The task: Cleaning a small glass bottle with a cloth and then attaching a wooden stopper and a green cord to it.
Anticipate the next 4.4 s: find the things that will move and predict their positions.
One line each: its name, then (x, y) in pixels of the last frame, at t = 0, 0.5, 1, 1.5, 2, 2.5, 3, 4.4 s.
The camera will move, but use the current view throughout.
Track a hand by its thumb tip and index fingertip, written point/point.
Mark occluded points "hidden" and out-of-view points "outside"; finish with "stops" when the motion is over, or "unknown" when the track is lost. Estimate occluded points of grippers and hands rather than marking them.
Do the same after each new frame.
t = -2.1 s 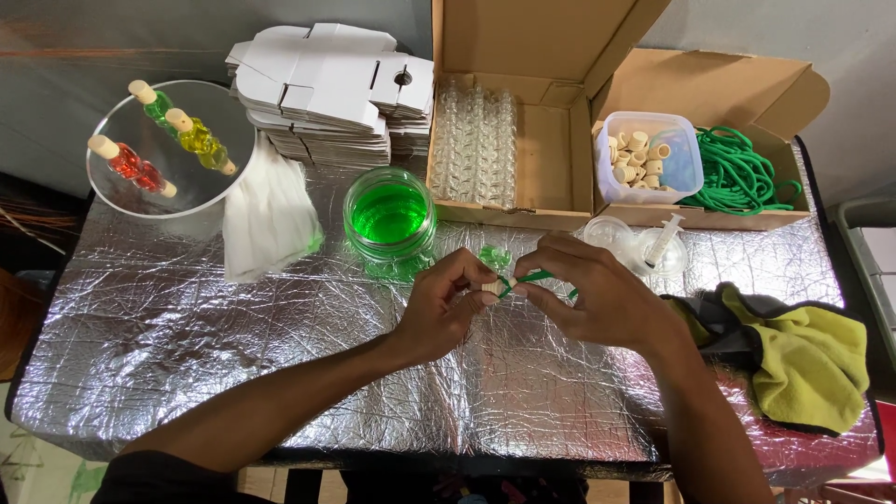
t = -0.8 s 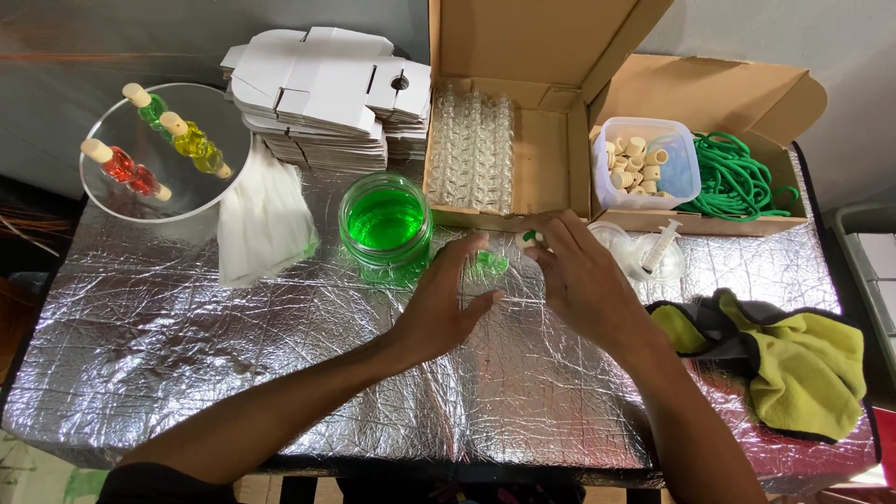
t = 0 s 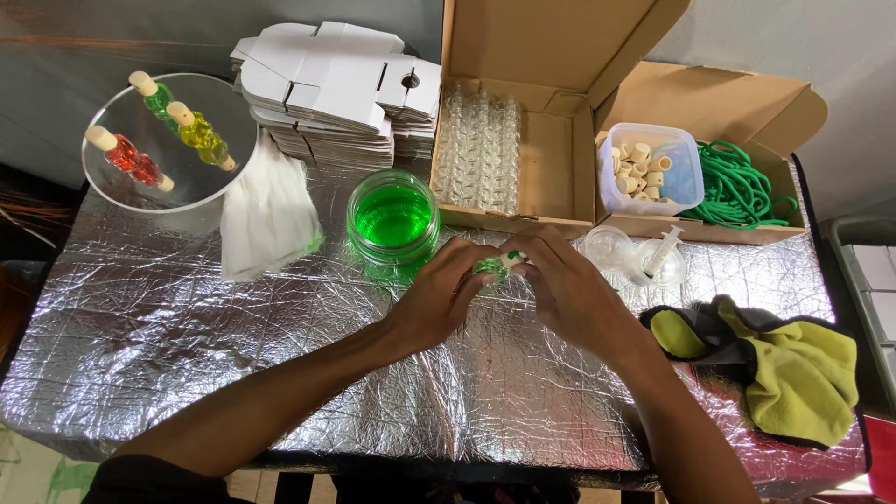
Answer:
left hand: (486, 272)/(502, 256) (481, 263)/(497, 253) (481, 266)/(498, 250) (486, 270)/(501, 252) (486, 267)/(501, 254) (484, 268)/(501, 254) (489, 271)/(504, 255) (483, 274)/(510, 282)
right hand: (516, 268)/(500, 251) (519, 268)/(502, 249) (521, 270)/(515, 251) (526, 271)/(512, 252) (530, 271)/(511, 258) (520, 274)/(520, 264) (521, 279)/(522, 269) (532, 266)/(521, 254)

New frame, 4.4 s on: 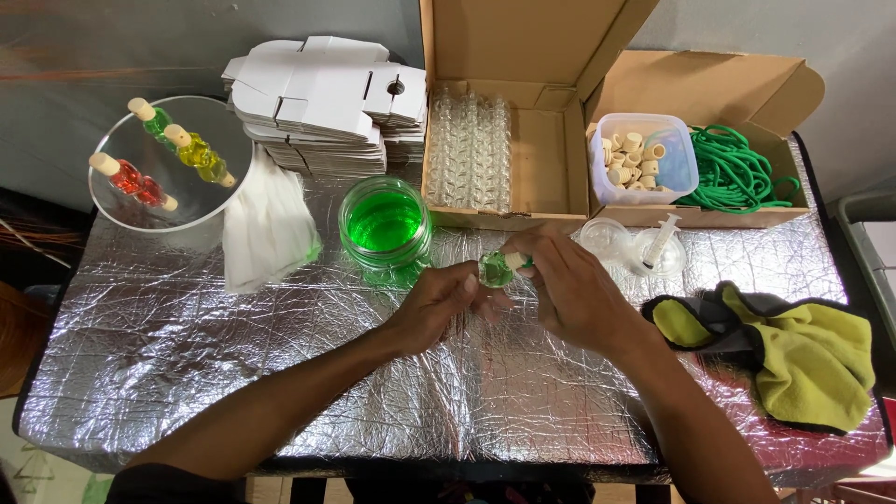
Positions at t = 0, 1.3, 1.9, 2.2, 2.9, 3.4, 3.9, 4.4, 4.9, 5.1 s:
small glass bottle of green liquid: (494, 270) (490, 281) (491, 276) (491, 275) (486, 289) (492, 285) (488, 293) (485, 297) (489, 278) (505, 247)
wooden stopper with green cord: (517, 260) (517, 270) (510, 264) (513, 261) (513, 275) (507, 271) (513, 280) (510, 283) (513, 265) (523, 240)
left hand: (475, 275)/(505, 281) (495, 297)/(499, 297) (493, 293)/(498, 281) (494, 293)/(502, 279) (500, 305)/(490, 303) (484, 287)/(505, 290) (499, 312)/(499, 280) (500, 312)/(486, 280) (503, 310)/(481, 256) (502, 303)/(483, 253)
right hand: (523, 264)/(510, 253) (511, 267)/(528, 276) (516, 269)/(509, 261) (516, 266)/(513, 260) (505, 275)/(512, 277) (508, 278)/(508, 273) (502, 279)/(518, 290) (494, 278)/(524, 303) (505, 267)/(505, 266) (518, 246)/(513, 229)

